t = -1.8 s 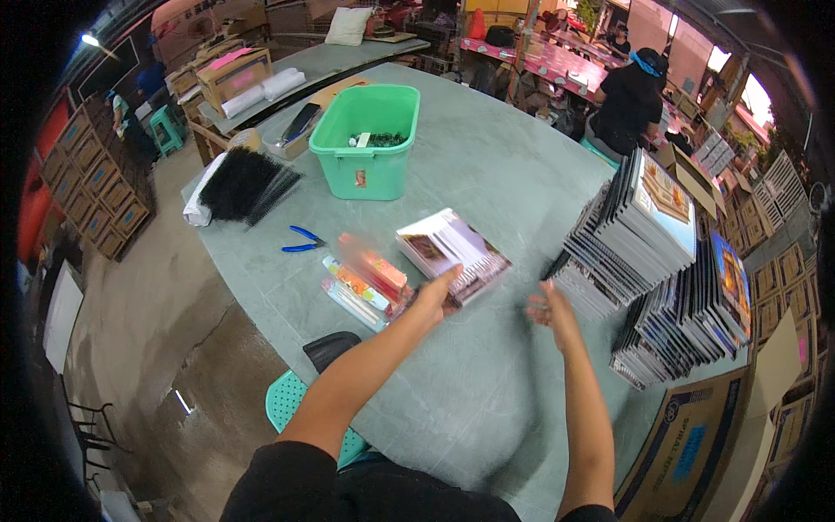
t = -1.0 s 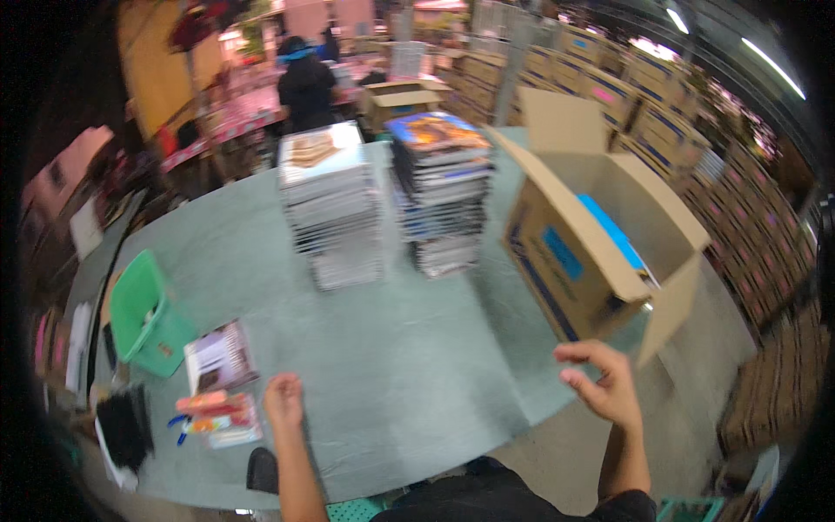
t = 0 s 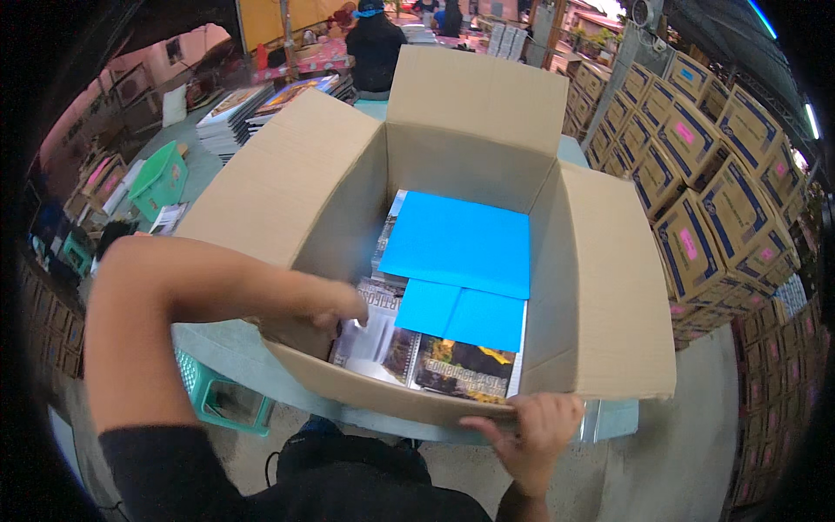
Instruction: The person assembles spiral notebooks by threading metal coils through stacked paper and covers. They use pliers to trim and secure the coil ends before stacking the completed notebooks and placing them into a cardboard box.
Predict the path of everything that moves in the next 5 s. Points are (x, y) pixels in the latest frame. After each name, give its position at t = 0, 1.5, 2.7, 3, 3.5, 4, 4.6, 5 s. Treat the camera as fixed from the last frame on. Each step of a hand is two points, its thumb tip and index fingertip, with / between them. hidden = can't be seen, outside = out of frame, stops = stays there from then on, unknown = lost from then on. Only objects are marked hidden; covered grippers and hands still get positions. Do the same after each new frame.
stack of waterfall-cover spiral notebooks: (378, 339) (365, 342) (372, 344) (367, 338) (368, 271) (115, 225) (159, 339) (147, 241)
left hand: (378, 330)/(365, 321) (370, 312)/(369, 339) (380, 320)/(377, 340) (379, 336)/(366, 341) (372, 265)/(333, 270) (94, 219)/(129, 200) (145, 332)/(160, 326) (96, 204)/(102, 201)
right hand: (469, 421)/(512, 408) (486, 406)/(512, 409) (486, 409)/(514, 403) (485, 409)/(512, 397) (494, 419)/(525, 404) (241, 422)/(244, 394) (181, 352)/(195, 349) (167, 247)/(169, 246)

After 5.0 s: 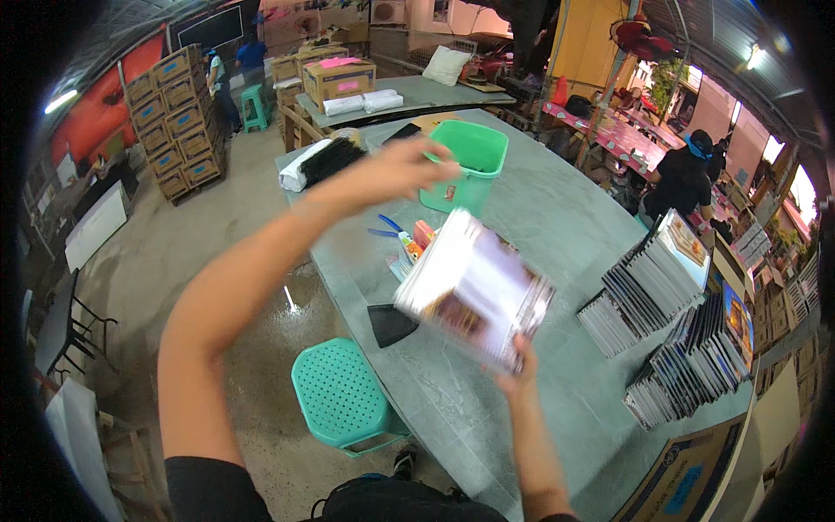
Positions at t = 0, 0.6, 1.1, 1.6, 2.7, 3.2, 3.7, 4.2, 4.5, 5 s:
stack of waterfall-cover spiral notebooks: (475, 290) (484, 239) (476, 238) (483, 238) hidden hidden hidden hidden (622, 360) (622, 360)
blue paper sheet: outside outside outside outside outside outside outside outside outside (691, 501)
left hand: (453, 172)/(450, 167) (234, 344)/(234, 341) (257, 377)/(255, 370) (304, 378)/(304, 366) unknown
right hand: (518, 341)/(500, 321) (500, 254)/(495, 255) (489, 252)/(487, 255) (502, 255)/(516, 257) unknown

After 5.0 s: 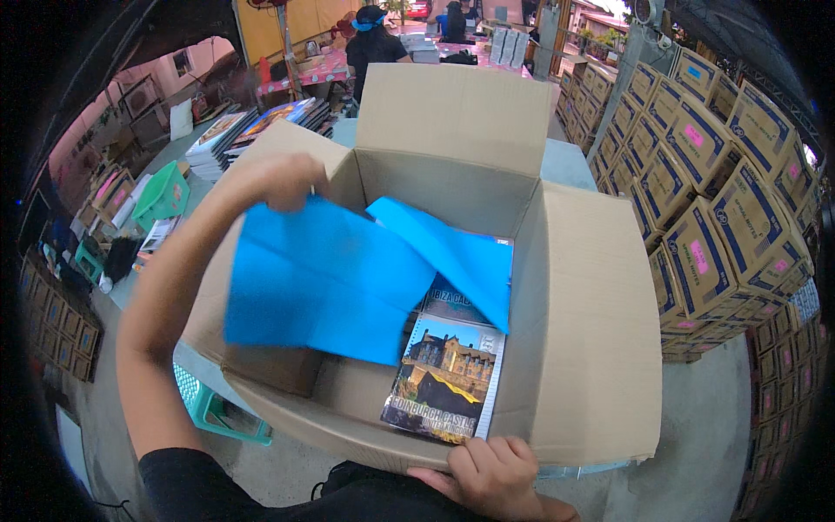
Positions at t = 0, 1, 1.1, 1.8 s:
blue paper sheet: (326, 283) (426, 280) stops
left hand: (292, 200)/(315, 198) (424, 213)/(422, 205) (424, 211)/(422, 201) (430, 365)/(408, 378)

